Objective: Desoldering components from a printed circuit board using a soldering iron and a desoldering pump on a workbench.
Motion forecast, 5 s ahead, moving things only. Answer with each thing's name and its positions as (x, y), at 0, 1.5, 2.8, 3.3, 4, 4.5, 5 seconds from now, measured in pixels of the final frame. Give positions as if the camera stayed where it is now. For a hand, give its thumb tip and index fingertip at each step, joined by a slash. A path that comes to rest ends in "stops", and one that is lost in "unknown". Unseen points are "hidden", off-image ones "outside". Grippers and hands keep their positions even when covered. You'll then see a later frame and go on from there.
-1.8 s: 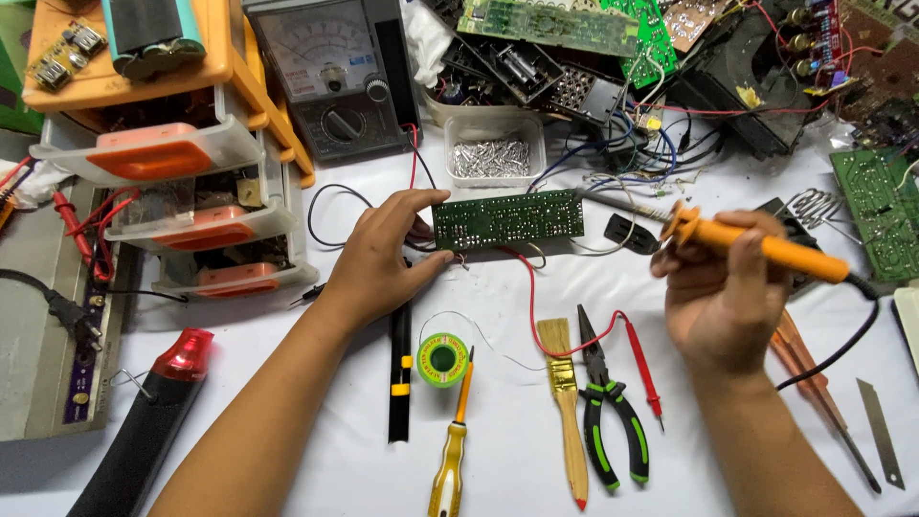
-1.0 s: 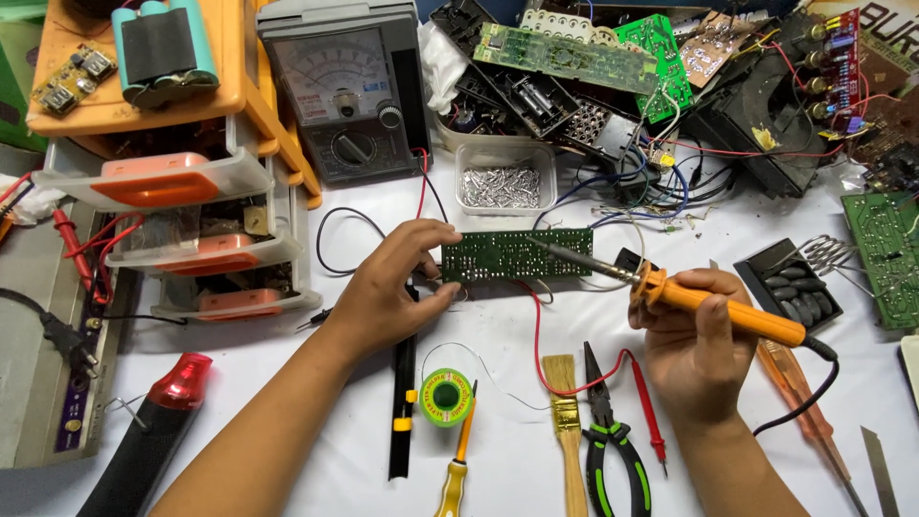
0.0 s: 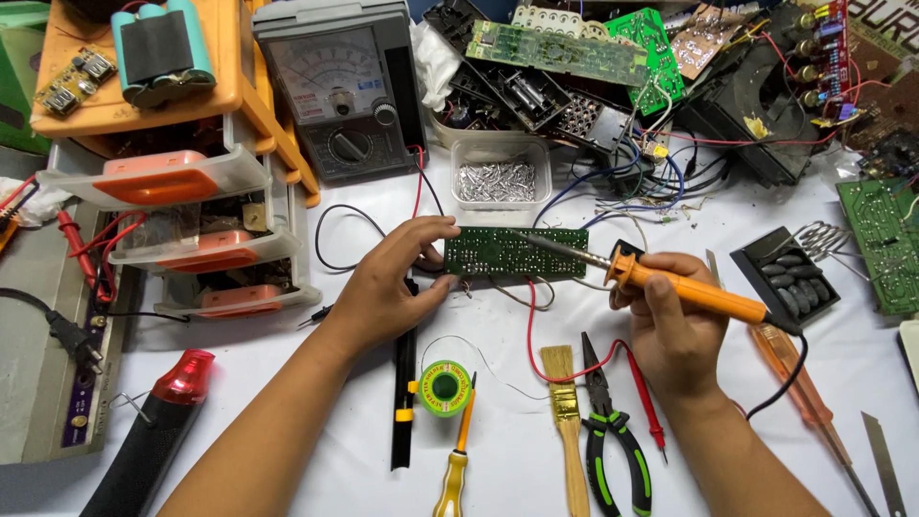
orange soldering iron: (653, 279) (663, 280) (656, 279) (654, 277) (637, 283) (626, 299) (619, 309)
black and yellow desoldering pump: (404, 385) (393, 415) (371, 236) (355, 243) (374, 239) stops
left hand: (448, 278)/(459, 230) (369, 374)/(371, 395) (350, 250)/(380, 213) (338, 260)/(358, 216) (366, 259)/(381, 207) (370, 259)/(389, 214) (381, 252)/(395, 209)
right hand: (658, 277)/(643, 265) (666, 275)/(657, 267) (653, 270)/(639, 264) (653, 270)/(636, 263) (639, 272)/(622, 269) (626, 292)/(611, 288) (614, 306)/(609, 298)

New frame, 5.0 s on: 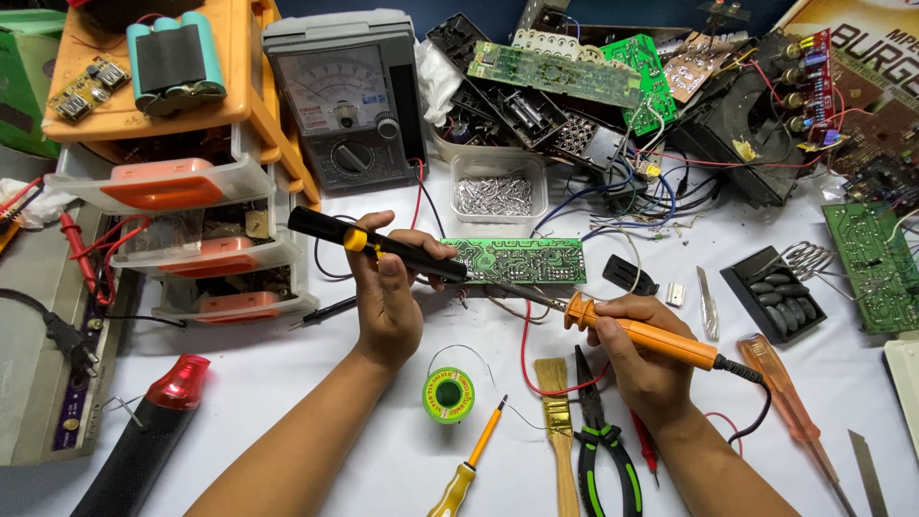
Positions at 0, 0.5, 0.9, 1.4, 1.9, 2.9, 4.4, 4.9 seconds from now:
orange soldering iron: (610, 322) (601, 326) (597, 334) (597, 335) (597, 333) (652, 328) (650, 344) (667, 289)
black and yellow desoldering pump: (379, 246) (382, 244) (383, 244) (384, 245) (396, 235) (364, 224) (451, 281) (363, 235)
left hand: (380, 260)/(394, 219) (383, 260)/(398, 219) (385, 260)/(400, 219) (384, 261)/(400, 220) (398, 253)/(412, 215) (333, 226)/(363, 204) (414, 278)/(446, 263) (317, 241)/(356, 213)
right hand: (605, 319)/(601, 311) (593, 327)/(590, 317) (586, 331)/(589, 323) (585, 331)/(588, 324) (586, 329)/(589, 323) (646, 329)/(642, 316) (591, 344)/(640, 349) (613, 279)/(643, 287)

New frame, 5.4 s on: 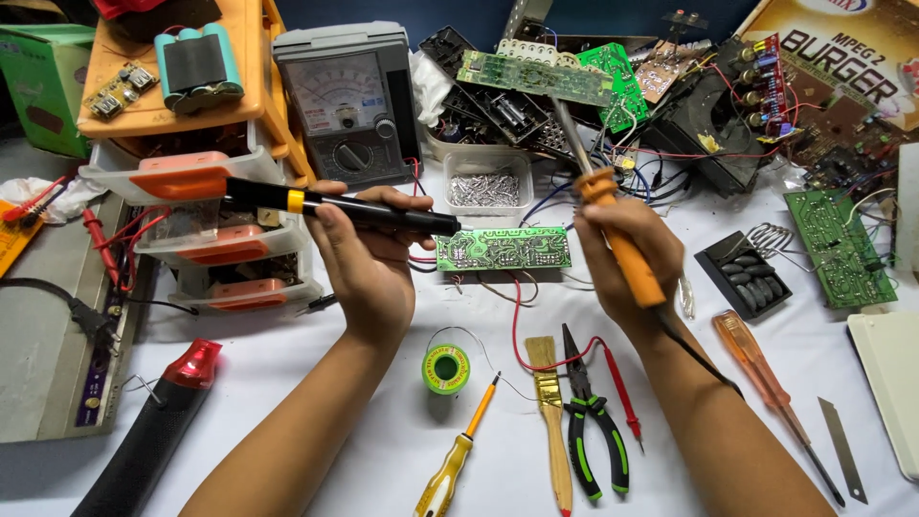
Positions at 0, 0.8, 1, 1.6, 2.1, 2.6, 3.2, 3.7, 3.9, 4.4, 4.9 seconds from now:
orange soldering iron: (609, 218) (591, 312) (584, 314) (573, 315) (574, 316) (574, 315) (630, 305) (658, 298) stops
black and yellow desoldering pump: (343, 208) (381, 213) (386, 214) (386, 213) (391, 212) (404, 218) (394, 209) (438, 128) (451, 118) (463, 108) (452, 105)
left hand: (314, 214)/(342, 187) (382, 222)/(394, 203) (390, 222)/(399, 197) (390, 220)/(401, 195) (395, 221)/(406, 194) (417, 234)/(421, 200) (405, 220)/(398, 179) (369, 105)/(449, 138) (405, 75)/(459, 124) (446, 72)/(470, 110) (448, 90)/(468, 114)
right hand: (576, 218)/(584, 211) (591, 308)/(581, 301) (580, 311)/(574, 303) (568, 311)/(563, 302) (568, 312)/(565, 303) (567, 310)/(564, 301) (633, 296)/(626, 299) (669, 286)/(653, 287) (668, 289)/(655, 291) (667, 294)/(656, 293) (664, 296)/(654, 294)

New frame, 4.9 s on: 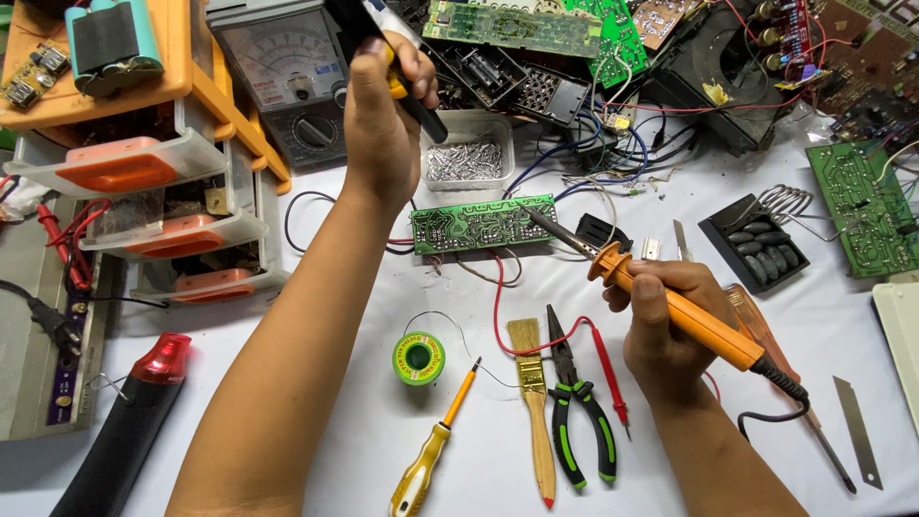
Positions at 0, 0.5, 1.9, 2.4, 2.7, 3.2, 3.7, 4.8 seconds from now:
orange soldering iron: (642, 286) (599, 291) (545, 304) (541, 305) (541, 305) (548, 293) (549, 291) (621, 280)
black and yellow desoldering pump: (389, 66) (332, 135) (333, 196) (327, 194) (329, 195) (339, 197) (345, 199) (342, 94)
left hand: (378, 48)/(412, 76) (344, 149)/(366, 124) (342, 208)/(356, 191) (333, 206)/(349, 190) (334, 207)/(352, 192) (347, 211)/(360, 192) (357, 211)/(368, 195) (224, 72)/(351, 95)
right hand: (648, 278)/(639, 274) (602, 280)/(592, 276) (540, 296)/(540, 286) (533, 301)/(534, 290) (533, 299)/(534, 290) (543, 283)/(541, 281) (547, 278)/(542, 281) (625, 264)/(613, 266)

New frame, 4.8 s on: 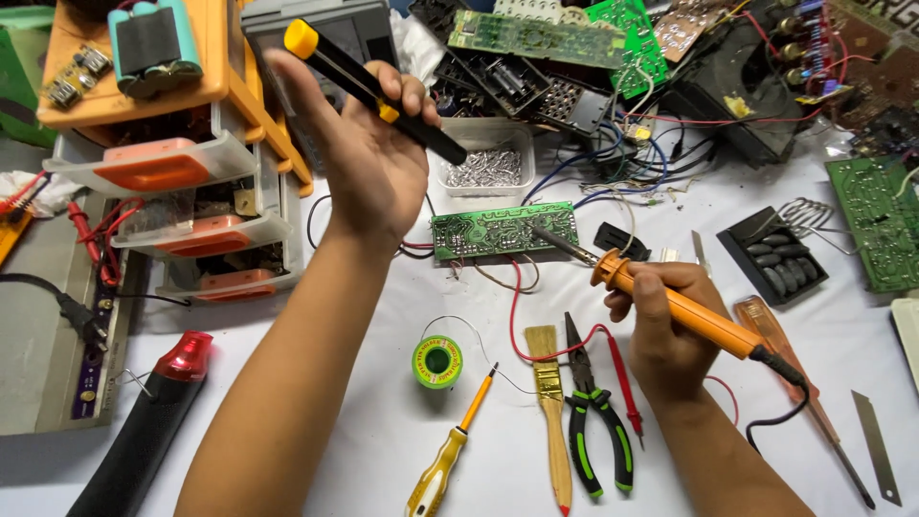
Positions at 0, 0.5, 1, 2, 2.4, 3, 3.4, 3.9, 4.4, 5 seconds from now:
orange soldering iron: (643, 289) (659, 294) (674, 288) (580, 295) (580, 303) (560, 311) (550, 312) stops
black and yellow desoldering pump: (381, 101) (398, 64) (371, 106) (350, 203) (351, 209) (353, 215) (357, 213) (355, 214) (361, 210) (376, 211)
left hand: (272, 77)/(387, 101) (372, 37)/(414, 63) (319, 77)/(364, 95) (354, 211)/(366, 174) (367, 218)/(373, 202) (367, 226)/(381, 206) (375, 222)/(385, 205) (372, 223)/(384, 206) (376, 225)/(391, 201) (388, 222)/(401, 207)
right hand: (648, 272)/(635, 275) (667, 283)/(652, 282) (679, 288)/(668, 275) (568, 298)/(573, 277) (575, 303)/(574, 288) (552, 309)/(554, 295) (541, 312)/(545, 297) stops

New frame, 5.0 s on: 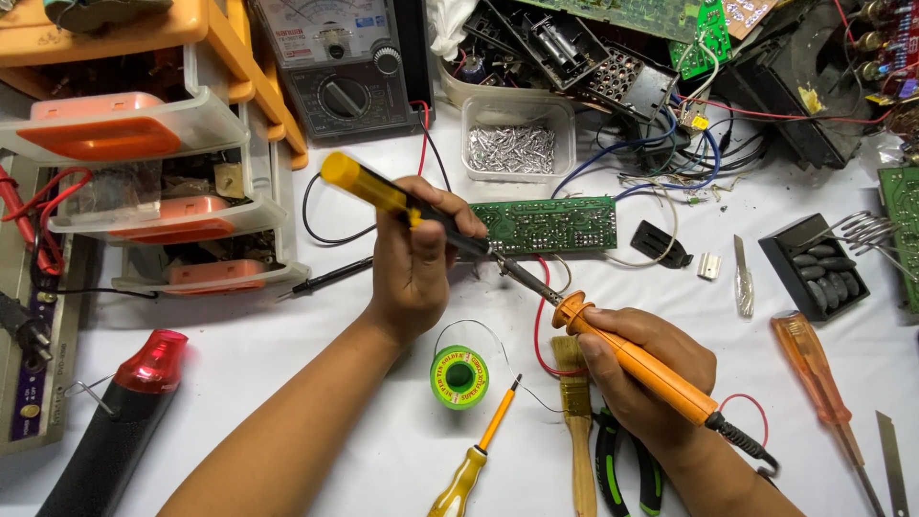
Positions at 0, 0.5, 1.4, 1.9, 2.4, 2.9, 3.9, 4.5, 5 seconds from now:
orange soldering iron: (600, 335) (690, 323) (741, 342) (729, 336) (723, 316) (743, 313) outside outside outside
black and yellow desoldering pump: (408, 210) (376, 182) (473, 45) (403, 83) (317, 252) (378, 272) (402, 329) (398, 322) (393, 313)
left hand: (427, 228)/(436, 203) (389, 188)/(380, 142) (461, 5)/(490, 34) (435, 75)/(421, 43) (318, 277)/(314, 198) (414, 296)/(399, 239) (419, 362)/(422, 313) (419, 350)/(419, 300) (417, 344)/(416, 281)
right hand: (593, 336)/(595, 315) (692, 320)/(689, 299) (739, 343)/(730, 314) (731, 336)/(722, 310) (735, 316)/(711, 292) (767, 308)/(730, 284) outside outside outside

